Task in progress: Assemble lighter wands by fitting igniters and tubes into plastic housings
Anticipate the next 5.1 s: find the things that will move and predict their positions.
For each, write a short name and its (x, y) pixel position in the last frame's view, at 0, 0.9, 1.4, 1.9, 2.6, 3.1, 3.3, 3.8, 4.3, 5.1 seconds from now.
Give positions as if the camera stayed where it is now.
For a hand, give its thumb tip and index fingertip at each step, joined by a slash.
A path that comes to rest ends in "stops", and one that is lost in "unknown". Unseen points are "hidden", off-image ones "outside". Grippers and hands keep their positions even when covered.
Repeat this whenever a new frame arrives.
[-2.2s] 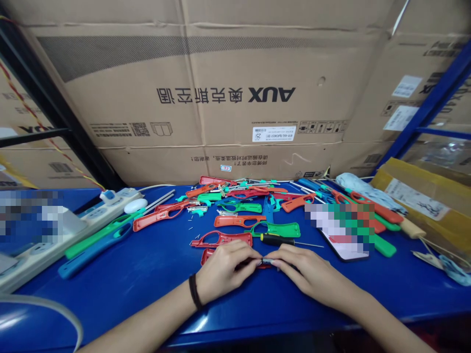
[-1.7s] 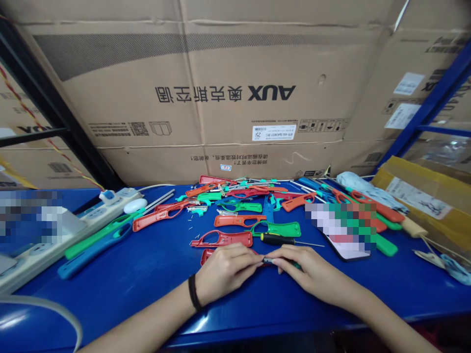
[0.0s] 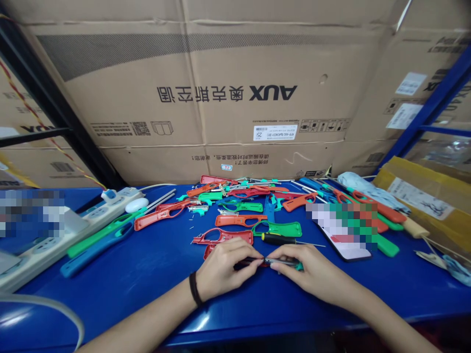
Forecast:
right hand: (273, 264)/(263, 263) (273, 266)/(262, 262) (272, 264)/(261, 262) (271, 267)/(260, 260) (275, 261)/(262, 254) (274, 262)/(260, 254) (275, 263)/(259, 255) (281, 267)/(260, 259) stops

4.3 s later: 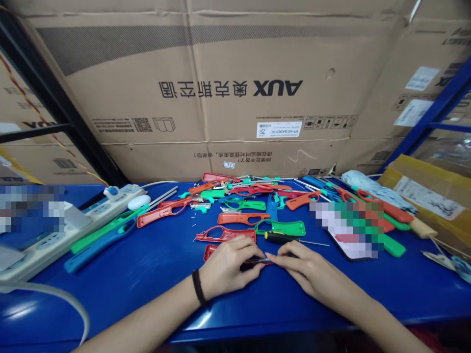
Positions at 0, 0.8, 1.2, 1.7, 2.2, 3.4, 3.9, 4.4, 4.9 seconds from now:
metal tube with teal collar and wires: (293, 263) (295, 263) (297, 260) (291, 260) (295, 259) (302, 256) stops
clear lighter fuel tank: hidden hidden hidden hidden hidden hidden (228, 212) (184, 233) (180, 228)
left hand: (262, 264)/(268, 261) (262, 267)/(267, 270) (259, 270)/(267, 262) (243, 273)/(247, 267) (239, 264)/(239, 265) (226, 211)/(228, 207) (224, 214)/(222, 211) (206, 219)/(201, 216) (177, 231)/(174, 232)
right hand: (286, 264)/(264, 260) (285, 267)/(266, 259) (280, 261)/(268, 263) (275, 261)/(267, 265) (257, 266)/(252, 261) (245, 263)/(242, 267) stops

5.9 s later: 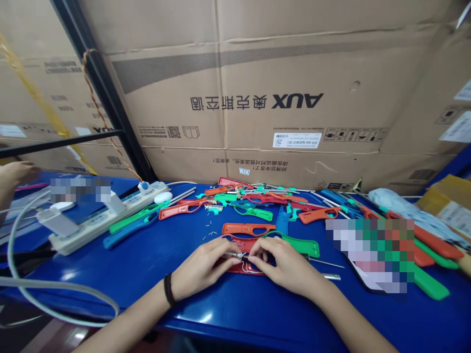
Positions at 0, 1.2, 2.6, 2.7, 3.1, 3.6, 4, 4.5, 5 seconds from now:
left hand: (237, 262)/(242, 257) (238, 264)/(243, 260) (238, 262)/(241, 262) (238, 261)/(241, 260) (232, 252)/(240, 251) (231, 270)/(239, 261) (236, 264)/(243, 258) (230, 271)/(244, 264) (229, 267)/(233, 261)
right hand: (251, 259)/(253, 263) (251, 259)/(251, 263) (248, 256)/(250, 263) (248, 255)/(249, 261) (250, 252)/(249, 259) (247, 262)/(248, 263) (248, 271)/(249, 267) (249, 267)/(251, 268) (251, 266)/(252, 267)

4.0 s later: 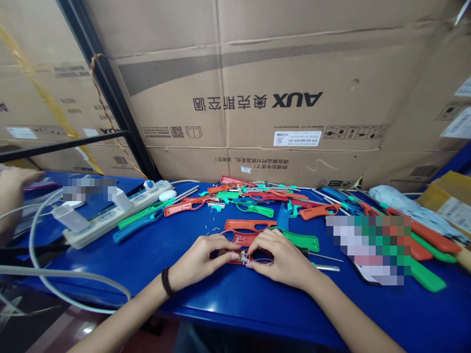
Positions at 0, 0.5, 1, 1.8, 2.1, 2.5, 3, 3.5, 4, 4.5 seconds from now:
metal tube with teal collar and wires: (313, 266) (315, 269) (315, 270) (317, 269) (319, 271) (319, 274) (319, 271) (323, 287) (321, 277) (318, 272)
left hand: (238, 257)/(244, 252) (233, 263)/(246, 257) (231, 260)/(235, 254) (234, 263)/(237, 257) (234, 263)/(240, 256) stops
right hand: (250, 264)/(250, 260) (251, 260)/(252, 260) (253, 259)/(253, 260) stops

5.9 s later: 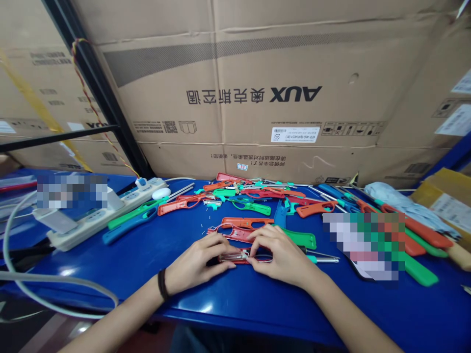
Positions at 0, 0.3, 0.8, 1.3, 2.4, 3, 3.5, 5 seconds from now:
metal tube with teal collar and wires: (312, 259) (312, 259) (313, 260) (313, 260) (311, 259) (313, 276) stops
clear lighter fuel tank: (234, 256) (234, 256) (236, 259) (236, 256) (236, 256) (237, 257) (233, 256) (223, 258)
red lighter housing cover half: (238, 233) (238, 233) (238, 233) (238, 233) (238, 233) (238, 235) (239, 234) (180, 243)
left hand: (233, 266)/(242, 254) (233, 268)/(243, 254) (233, 267)/(243, 256) (233, 267)/(244, 261) (232, 265)/(244, 261) (231, 271)/(247, 257) (220, 275)/(238, 258) (171, 242)/(175, 227)
right hand: (253, 258)/(253, 260) (254, 257)/(252, 260) (254, 261)/(254, 263) (253, 247)/(258, 251) (259, 262)/(252, 268) (267, 236)/(259, 237) (271, 228)/(264, 229) (283, 265)/(273, 262)

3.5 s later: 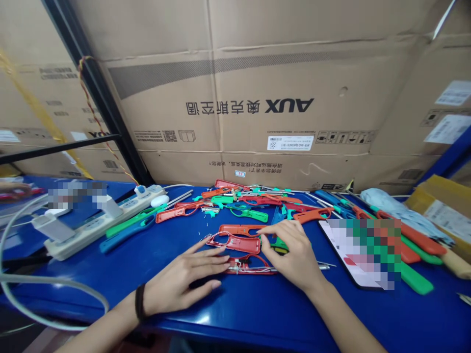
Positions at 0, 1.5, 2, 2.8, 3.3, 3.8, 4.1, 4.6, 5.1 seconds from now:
clear lighter fuel tank: (230, 265) (220, 266) stops
red lighter housing cover half: (235, 242) (177, 252) (181, 253) stops
small teal plastic trigger: hidden hidden hidden (208, 210) (203, 207) (216, 213) (230, 220) (228, 233) (231, 235)
left hand: (216, 284)/(234, 267) (168, 250)/(173, 236) (233, 307)/(245, 267) (230, 274)/(240, 249) (213, 217)/(208, 212) (218, 214)/(216, 218) (234, 216)/(233, 221) (236, 217)/(236, 222) (236, 240)/(238, 228)
right hand: (266, 236)/(260, 237) (280, 274)/(270, 271) (279, 273)/(267, 267) (277, 276)/(263, 263) (317, 302)/(297, 293) (274, 264)/(261, 258) (236, 226)/(233, 218) (231, 227)/(235, 217) (239, 229)/(243, 230)

